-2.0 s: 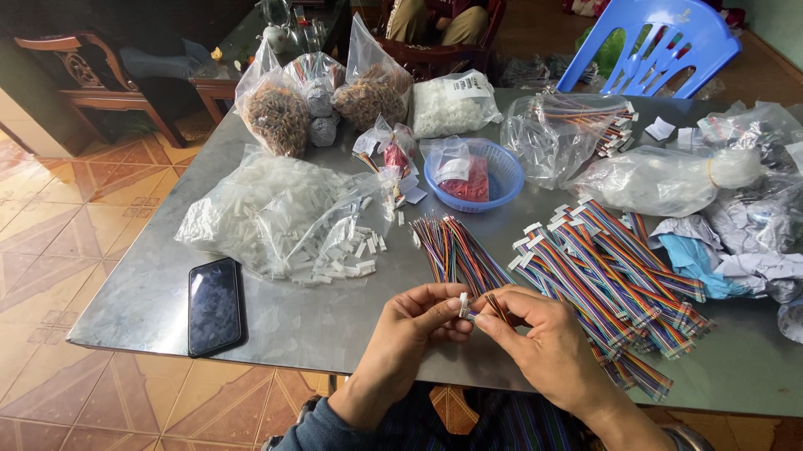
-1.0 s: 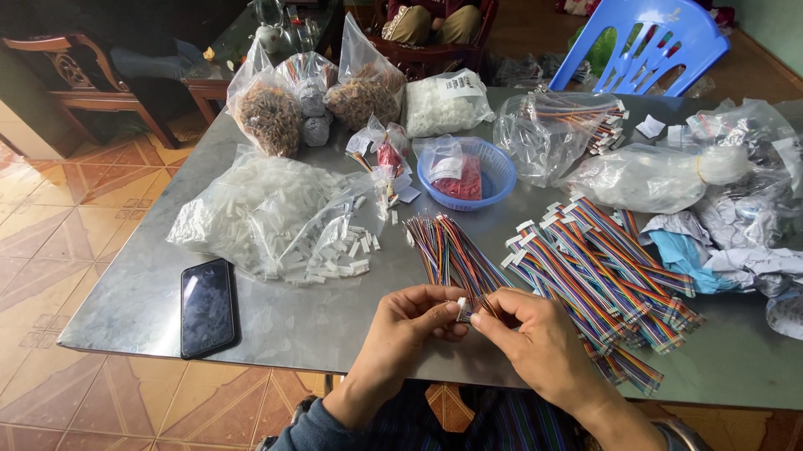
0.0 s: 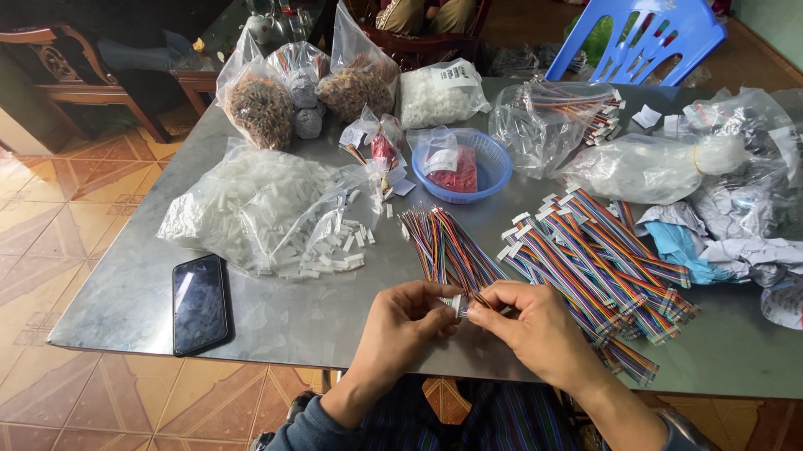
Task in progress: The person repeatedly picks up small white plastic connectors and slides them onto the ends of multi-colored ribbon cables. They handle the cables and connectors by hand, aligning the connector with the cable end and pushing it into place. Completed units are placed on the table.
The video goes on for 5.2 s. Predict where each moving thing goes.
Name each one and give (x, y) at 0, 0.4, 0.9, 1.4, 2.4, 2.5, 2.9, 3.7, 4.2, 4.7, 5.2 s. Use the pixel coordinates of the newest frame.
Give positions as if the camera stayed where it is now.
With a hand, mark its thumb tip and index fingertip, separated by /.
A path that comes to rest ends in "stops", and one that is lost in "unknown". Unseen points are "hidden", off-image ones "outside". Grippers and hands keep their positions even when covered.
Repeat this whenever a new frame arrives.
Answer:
rainbow ribbon cable: (479, 304) (479, 303) (477, 307) (476, 306) (476, 305) (478, 308) (475, 309) (472, 312) (471, 304) (475, 308) (495, 323)
small white plastic connector: (457, 304) (458, 302) (459, 304) (457, 303) (458, 306) (459, 304) (458, 303) (455, 304) (456, 298) (462, 300) (495, 248)
left hand: (449, 312)/(463, 297) (449, 306)/(463, 294) (454, 308)/(465, 297) (445, 311)/(461, 296) (451, 309)/(463, 298) (452, 309)/(462, 297) (449, 306)/(461, 297) (449, 308)/(461, 298) (457, 301)/(453, 316) (460, 303)/(456, 318) (507, 368)/(503, 375)
right hand: (468, 310)/(475, 326) (467, 311)/(476, 331) (467, 319)/(471, 331) (461, 320)/(468, 326) (466, 319)/(465, 325) (465, 317)/(469, 326) (459, 319)/(460, 328) (463, 315)/(467, 328) (461, 314)/(461, 329) (460, 317)/(470, 341) (511, 287)/(488, 288)

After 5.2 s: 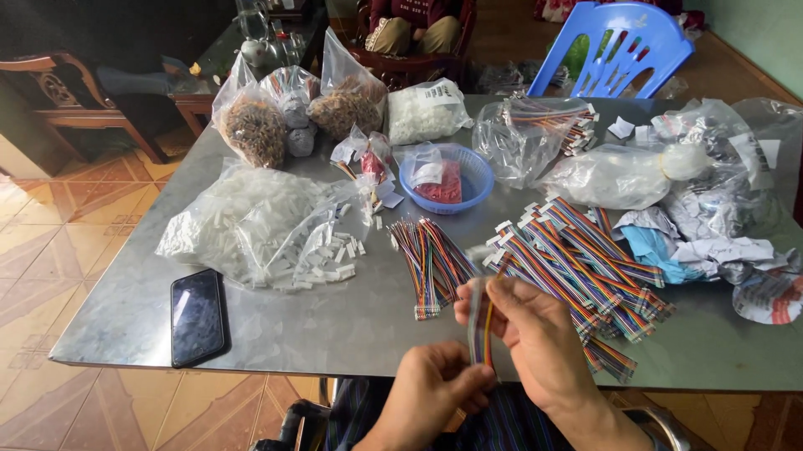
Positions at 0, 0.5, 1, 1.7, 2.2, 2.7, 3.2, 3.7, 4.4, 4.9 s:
rainbow ribbon cable: (479, 326) (463, 295) (485, 324) (492, 392) (487, 374) (501, 373) (504, 380) (505, 381) (503, 384) (500, 374)
small white plastic connector: (477, 254) (457, 230) (481, 255) (441, 334) (442, 323) (442, 314) stops
left hand: (492, 369)/(490, 376) (473, 358)/(461, 366) (499, 388)/(467, 394) (448, 326)/(442, 337) (449, 314)/(449, 323) (442, 316)/(449, 308) (439, 314)/(445, 309) (440, 314)/(446, 308) (449, 321)/(451, 313) (445, 321)/(447, 310)
right hand: (492, 290)/(471, 292) (463, 335)/(463, 332) (489, 283)/(491, 278) (445, 349)/(464, 357) (451, 324)/(451, 333) (462, 317)/(458, 324) (459, 324)/(459, 330) (460, 322)/(461, 332) (464, 321)/(466, 337) (459, 319)/(454, 330)

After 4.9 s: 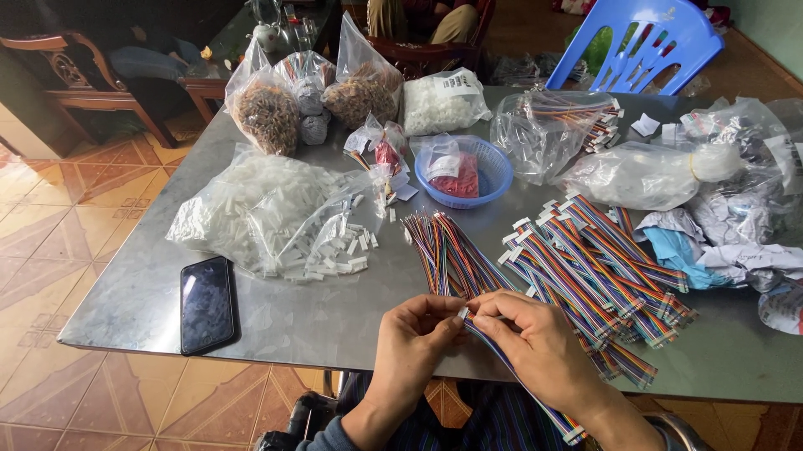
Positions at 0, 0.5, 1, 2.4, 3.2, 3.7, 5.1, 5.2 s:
rainbow ribbon cable: (517, 376) (526, 378) (515, 381) (491, 369) (483, 373) (480, 369) (573, 250) (573, 250)
small white plastic connector: (463, 312) (465, 312) (464, 310) (457, 298) (464, 301) (452, 296) (550, 205) (550, 205)
left hand: (460, 319)/(462, 308) (462, 317)/(465, 307) (461, 315)/(465, 306) (443, 287)/(452, 317) (468, 322)/(465, 302) (458, 312)/(451, 293) (460, 311)/(461, 311) (460, 311)/(461, 312)
right hand: (477, 318)/(471, 329) (474, 318)/(474, 333) (471, 318)/(469, 332) (475, 332)/(492, 351) (473, 335)/(498, 349) (461, 338)/(477, 355) (493, 308)/(500, 277) (487, 319)/(488, 278)

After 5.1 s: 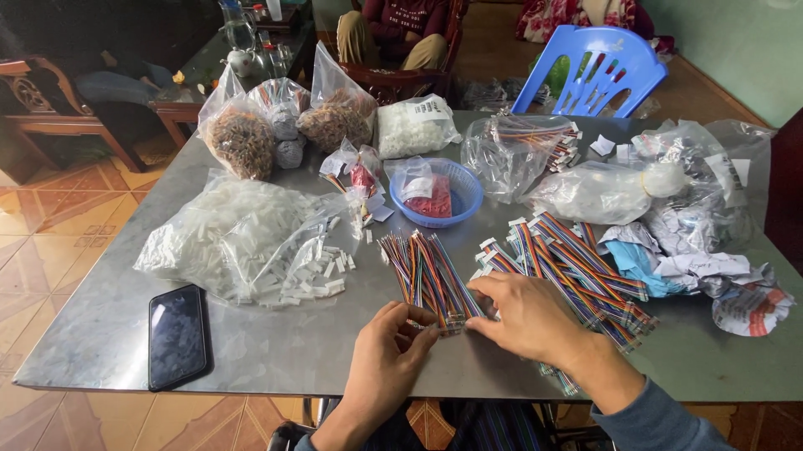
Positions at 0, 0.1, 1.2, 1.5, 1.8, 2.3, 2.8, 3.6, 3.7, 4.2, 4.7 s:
rainbow ribbon cable: hidden hidden (452, 287) (452, 287) (448, 314) (467, 301) (480, 337) (466, 397) (470, 396) (471, 387) (490, 363)
left hand: (434, 331)/(436, 331) (435, 331)/(436, 332) (444, 341)/(440, 347) (442, 341)/(435, 355) (437, 338)/(429, 349) (449, 355)/(444, 364) (472, 382)/(461, 392) (440, 337)/(429, 346) (438, 336)/(430, 343) (433, 325)/(422, 345) (340, 300)/(333, 269)
right hand: (468, 326)/(473, 295) (462, 337)/(462, 296) (448, 344)/(445, 335) (442, 338)/(443, 339) (452, 332)/(449, 336) (439, 345)/(448, 348) (468, 310)/(477, 302) (428, 352)/(437, 366) (430, 354)/(448, 366) (430, 344)/(434, 357) (454, 328)/(458, 331)

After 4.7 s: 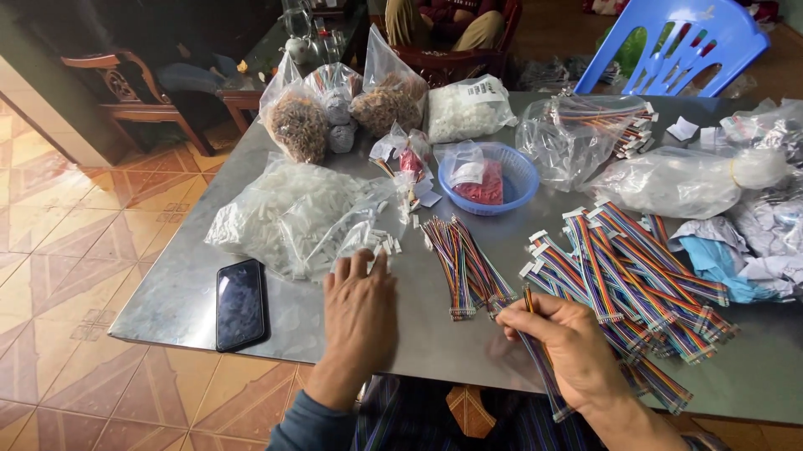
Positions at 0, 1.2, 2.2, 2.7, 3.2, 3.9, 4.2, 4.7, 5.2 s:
rainbow ribbon cable: (541, 357) (515, 306) (506, 314) (506, 314) (508, 313) (504, 316) (502, 317) (502, 313) (532, 345)
small white plastic connector: hidden (482, 309) (483, 310) (486, 314) (487, 318) (486, 315) (484, 315) (488, 307) (514, 274)
left hand: (389, 281)/(383, 251) (478, 306)/(489, 295) (479, 307)/(490, 299) (485, 312)/(494, 301) (481, 322)/(498, 307) (480, 321)/(493, 307) (476, 323)/(492, 308) (488, 312)/(489, 327) (484, 311)/(499, 291)
right hand: (504, 318)/(507, 321) (506, 316)/(501, 323) (494, 323)/(493, 332) (500, 324)/(517, 345) (497, 330)/(511, 342) (491, 328)/(491, 340) (490, 326)/(489, 336) (490, 323)/(483, 329) (513, 292)/(509, 302)

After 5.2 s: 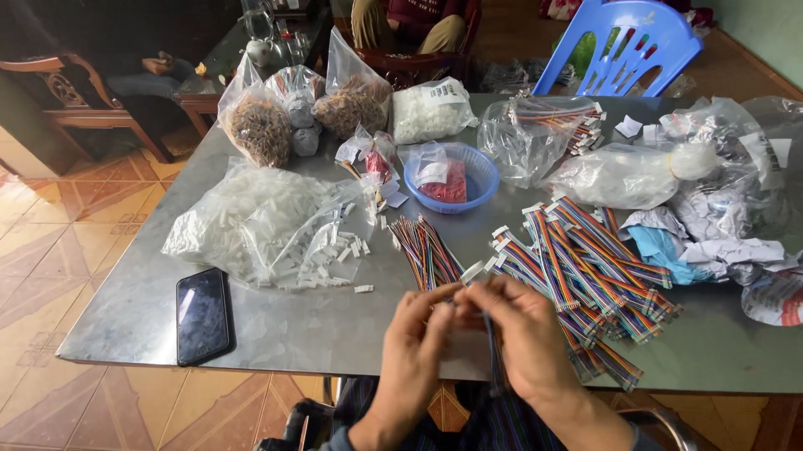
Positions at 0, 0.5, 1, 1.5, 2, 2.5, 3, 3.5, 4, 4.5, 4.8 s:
rainbow ribbon cable: (492, 338) (461, 286) (484, 315) (487, 385) (489, 382) (502, 364) (499, 385) (501, 384) (512, 384) (504, 365) (505, 366)
small white plastic connector: (473, 272) (455, 224) (482, 246) (453, 318) (446, 314) (451, 315) (446, 309) (447, 312) (453, 315) stops
left hand: (445, 309)/(460, 289) (474, 340)/(469, 351) (497, 378)/(486, 388) (455, 318)/(455, 303) (448, 310)/(444, 327) (449, 318)/(447, 319) (442, 312)/(448, 301) (444, 313)/(451, 305) (452, 322)/(459, 311) (451, 316)/(457, 312) (452, 315)/(458, 308)
right hand: (472, 289)/(470, 299) (463, 338)/(463, 337) (488, 288)/(488, 284) (458, 326)/(463, 336) (453, 328)/(449, 334) (467, 315)/(465, 322) (459, 320)/(457, 328) (459, 319)/(459, 329) (463, 320)/(465, 332) (464, 319)/(461, 332) (466, 316)/(472, 336)

